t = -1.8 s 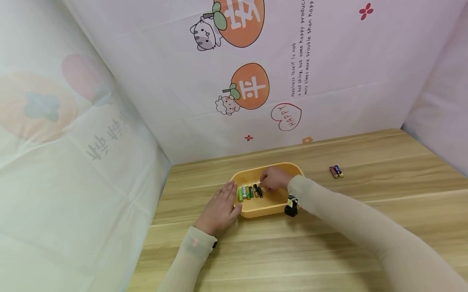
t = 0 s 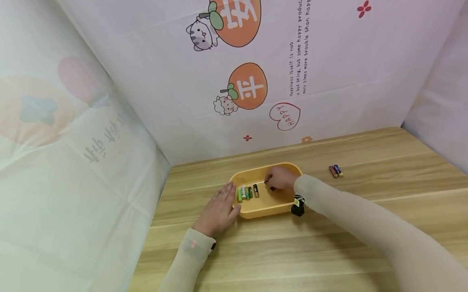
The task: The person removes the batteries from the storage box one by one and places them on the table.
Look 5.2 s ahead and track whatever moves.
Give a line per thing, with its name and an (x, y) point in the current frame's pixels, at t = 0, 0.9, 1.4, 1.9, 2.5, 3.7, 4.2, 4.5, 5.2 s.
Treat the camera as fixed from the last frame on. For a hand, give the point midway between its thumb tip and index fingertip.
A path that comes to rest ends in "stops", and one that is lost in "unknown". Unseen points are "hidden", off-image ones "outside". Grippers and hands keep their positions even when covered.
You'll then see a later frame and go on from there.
black battery: (270, 186) (276, 184) (279, 182) (283, 178) (289, 175) (308, 169) (319, 167) (325, 166) (335, 167)
right hand: (271, 185) (277, 183) (281, 180) (285, 177) (290, 172) (310, 166) (320, 164) (325, 164) (336, 163)

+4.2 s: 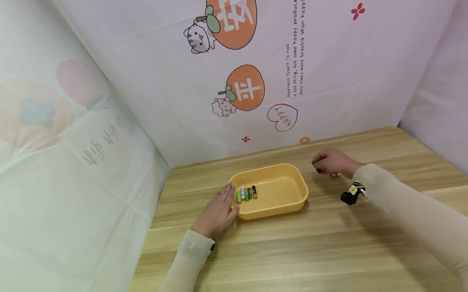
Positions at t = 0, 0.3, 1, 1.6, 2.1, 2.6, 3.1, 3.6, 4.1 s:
black battery: (317, 167) (322, 166) (333, 167) (338, 166) (340, 168) stops
right hand: (318, 164) (323, 164) (334, 163) (340, 163) (343, 165) stops

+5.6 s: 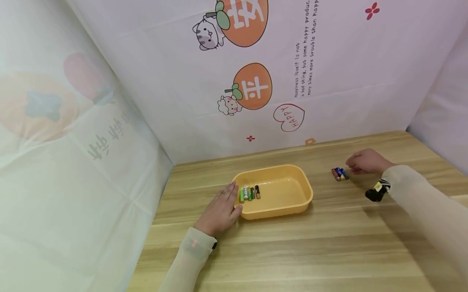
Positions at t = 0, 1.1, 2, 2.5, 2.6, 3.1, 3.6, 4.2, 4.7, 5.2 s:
right hand: (352, 163) (325, 163) (298, 166) (289, 170) (288, 171) (280, 178) (269, 182) (264, 190) stops

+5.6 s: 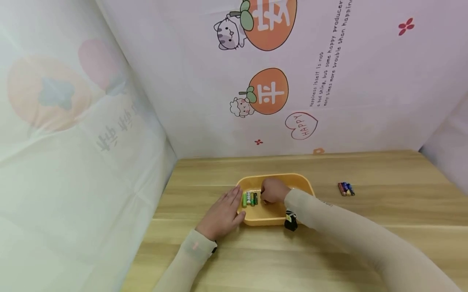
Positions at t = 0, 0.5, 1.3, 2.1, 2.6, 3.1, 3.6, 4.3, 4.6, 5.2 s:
black and gold battery: (263, 196) (262, 196) (278, 195) (299, 184) (311, 187) (323, 187) (332, 186) (346, 184) (349, 185) (354, 185)
right hand: (269, 198) (266, 199) (281, 192) (302, 182) (313, 184) (325, 184) (335, 182) (348, 180) (353, 180) (357, 181)

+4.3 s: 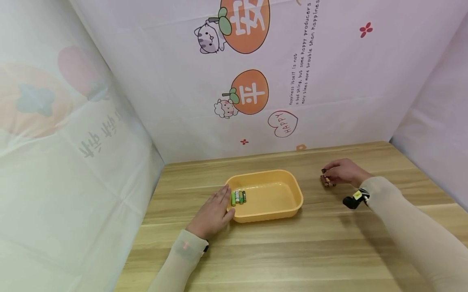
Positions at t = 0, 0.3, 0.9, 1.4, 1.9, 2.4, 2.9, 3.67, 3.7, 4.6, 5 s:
black and gold battery: (326, 175) (329, 176) (334, 176) (337, 176) stops
right hand: (328, 171) (332, 172) (336, 172) (339, 173) stops

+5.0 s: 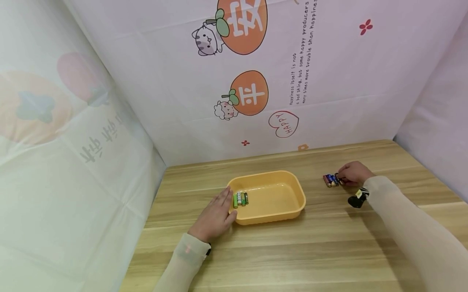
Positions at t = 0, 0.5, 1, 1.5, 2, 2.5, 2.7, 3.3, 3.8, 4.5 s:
right hand: (342, 174) (345, 173) (344, 169) (331, 162) (319, 157) (309, 157) (304, 157) (290, 158) (283, 163) (277, 171)

